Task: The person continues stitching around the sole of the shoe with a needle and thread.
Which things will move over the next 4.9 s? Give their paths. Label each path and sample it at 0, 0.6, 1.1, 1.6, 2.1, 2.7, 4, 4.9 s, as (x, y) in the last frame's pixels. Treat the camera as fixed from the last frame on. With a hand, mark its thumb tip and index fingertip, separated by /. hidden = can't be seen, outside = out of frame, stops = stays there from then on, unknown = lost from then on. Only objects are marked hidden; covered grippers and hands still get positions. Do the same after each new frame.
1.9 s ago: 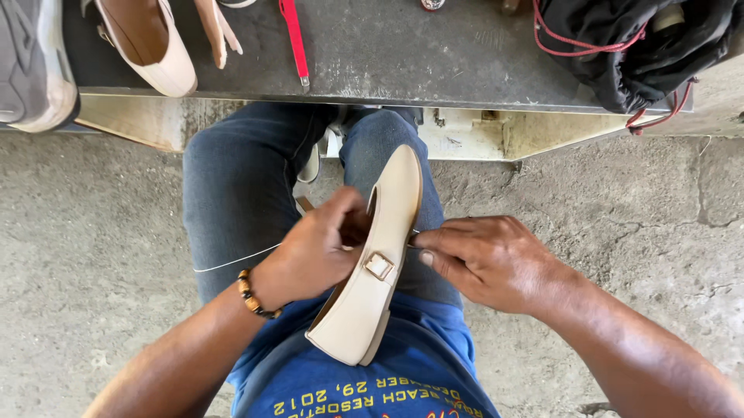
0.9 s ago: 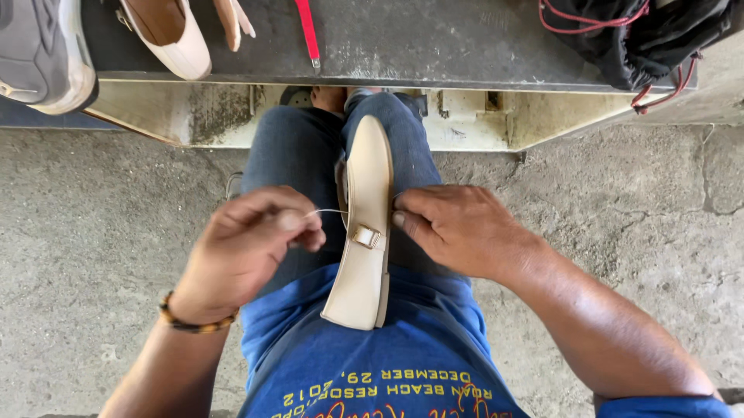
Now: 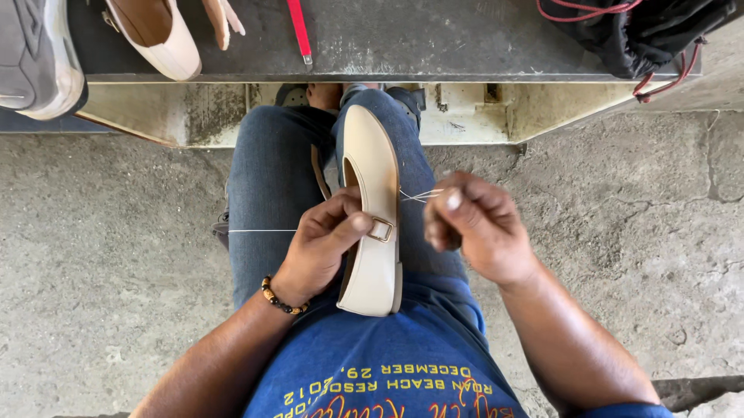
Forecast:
cream flat shoe with buckle strap: (374, 214) (383, 203) (379, 200) (382, 198) (381, 201) stops
stitching awl needle: (428, 196) (423, 199) (412, 200) (419, 195) (419, 201) (418, 203) (449, 195) (412, 179)
white stitching thread: (414, 197) (416, 193) (406, 190) (404, 189) (402, 195) (402, 195) (421, 194) (354, 228)
left hand: (366, 219)/(361, 236) (372, 210)/(372, 227) (332, 213)/(303, 153) (387, 250)/(365, 174) (377, 253)/(354, 178) (379, 252)/(355, 177) (385, 252)/(358, 177) (337, 235)/(322, 269)
right hand: (448, 194)/(431, 216) (386, 239)/(422, 225) (386, 230)/(414, 231) (437, 202)/(427, 192) (435, 208)/(418, 194) (436, 210)/(419, 196) (460, 212)/(438, 200) (389, 205)/(424, 205)

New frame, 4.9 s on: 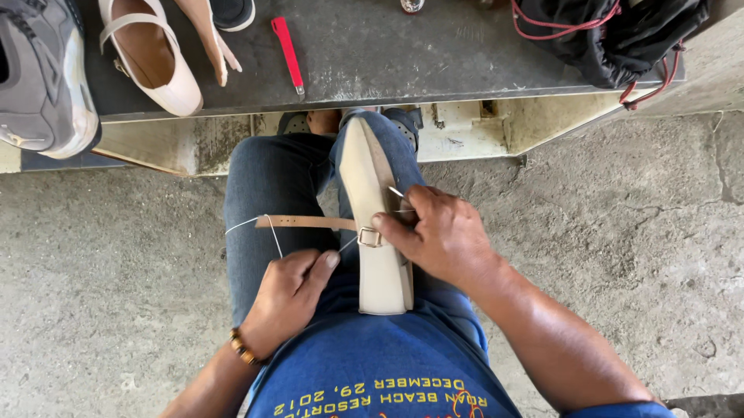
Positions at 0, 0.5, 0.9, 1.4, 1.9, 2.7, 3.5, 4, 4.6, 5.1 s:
cream flat shoe with buckle strap: (375, 218) (357, 235) (343, 253) (344, 255) (344, 255) (348, 253) (333, 260) (348, 249) (330, 252) (368, 217)
stitching awl needle: (399, 194) (477, 171) (390, 253) (385, 253) (384, 250) (385, 246) (364, 234) (377, 238) (399, 223) (417, 210)
white stitching thread: (346, 244) (401, 204) (380, 234) (382, 233) (387, 233) (243, 234) (293, 243) (242, 228) (245, 216) (412, 251)
left hand: (330, 251)/(317, 285) (364, 257)/(368, 228) (330, 272)/(343, 247) (334, 274)/(347, 247) (344, 255)/(356, 240) (362, 253)/(356, 245) (256, 254)/(244, 256) (344, 248)/(345, 232) (321, 240)/(327, 232) (367, 232)/(374, 232)
right hand: (378, 220)/(412, 218) (463, 198)/(468, 175) (410, 268)/(385, 238) (408, 265)/(383, 246) (414, 260)/(383, 242) (403, 250)/(377, 244) (374, 237)/(368, 233) (387, 243)/(377, 238) (358, 235)/(364, 239) (393, 220)/(449, 222)

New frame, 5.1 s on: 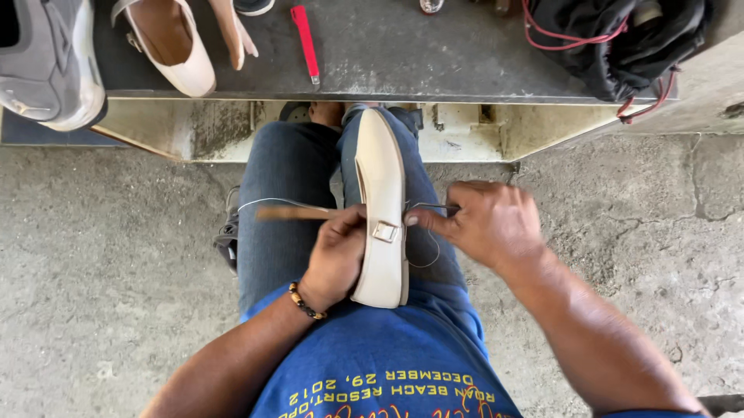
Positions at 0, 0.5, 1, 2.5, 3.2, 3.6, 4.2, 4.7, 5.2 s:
stitching awl needle: (432, 207) (472, 211) (419, 222) (429, 234) (429, 232) (449, 241) (429, 205) (423, 208) (416, 208)
white stitching thread: (425, 246) (429, 208) (304, 209) (417, 228) (416, 222) (431, 228) (408, 216) (287, 238) (347, 243)
left hand: (378, 226)/(386, 226) (359, 212)/(361, 232) (243, 203)/(242, 194) (393, 261)/(372, 190) (395, 262)/(372, 190) (392, 265)/(371, 192) (389, 265)/(366, 195) (395, 265)/(383, 253) (330, 251)/(302, 278)
right hand: (410, 214)/(462, 220) (470, 205)/(460, 222) (386, 251)/(416, 242) (446, 242)/(433, 231) (445, 241)/(434, 231) (466, 262)/(456, 256) (421, 218)/(422, 215) (396, 234)/(428, 217) (394, 226)/(422, 220)

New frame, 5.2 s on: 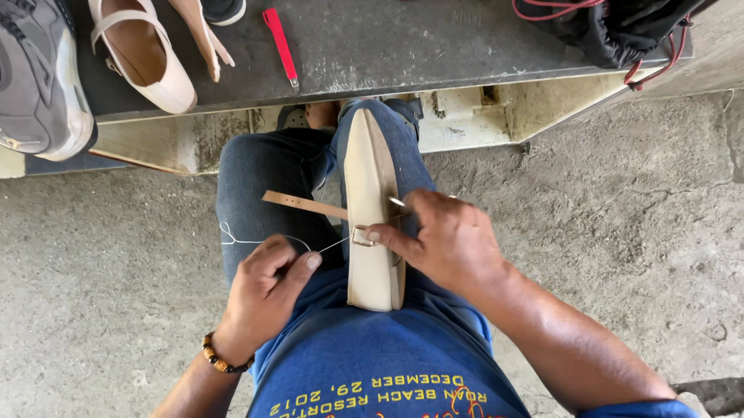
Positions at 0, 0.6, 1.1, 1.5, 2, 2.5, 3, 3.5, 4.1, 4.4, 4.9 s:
stitching awl needle: (399, 203) (404, 236) (403, 235) (401, 233) (402, 233) (400, 230) (386, 222) (409, 221) (411, 225) (412, 227) (404, 227)
white stitching thread: (330, 245) (260, 245) (263, 244) (263, 244) (264, 245) (264, 245) (258, 246) (331, 229) (265, 246) (398, 226) (305, 211)
left hand: (314, 254)/(289, 284) (370, 258)/(371, 234) (368, 258)/(369, 233) (369, 258)/(371, 233) (371, 261)/(372, 238) (373, 252)/(372, 229) (368, 247)/(366, 227) (305, 240)/(307, 232) (372, 241)/(382, 226) (369, 249)/(365, 208) (266, 212)/(272, 192)
right hand: (376, 224)/(407, 215) (426, 251)/(399, 224) (421, 248)/(399, 226) (427, 244)/(403, 226) (436, 240)/(401, 227) (417, 238)/(399, 225) (403, 233)/(386, 223) (427, 222)/(414, 222) (405, 225)/(440, 231) (415, 263)/(419, 270) (381, 264)/(404, 249)

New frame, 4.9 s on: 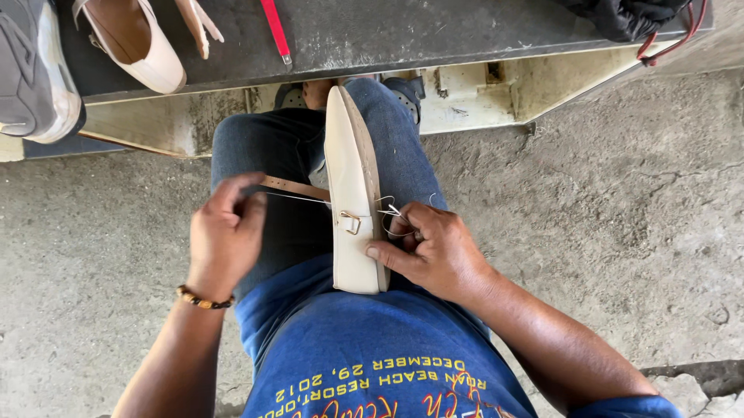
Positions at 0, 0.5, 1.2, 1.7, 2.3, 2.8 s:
stitching awl needle: (396, 212) (389, 211) (491, 220) (418, 213) (413, 214) (409, 210)
white stitching thread: (295, 197) (383, 196) (409, 211) (396, 199) stops
left hand: (256, 198)/(261, 178) (352, 237)/(341, 195) (349, 231)/(358, 237) (355, 237)/(362, 235) (355, 238)/(364, 227) (357, 233)/(360, 236)
right hand: (373, 251)/(397, 236) (410, 219)/(401, 213) (497, 220)/(477, 217) (437, 229)/(432, 219) (431, 228)/(424, 217) (424, 224)/(415, 213)

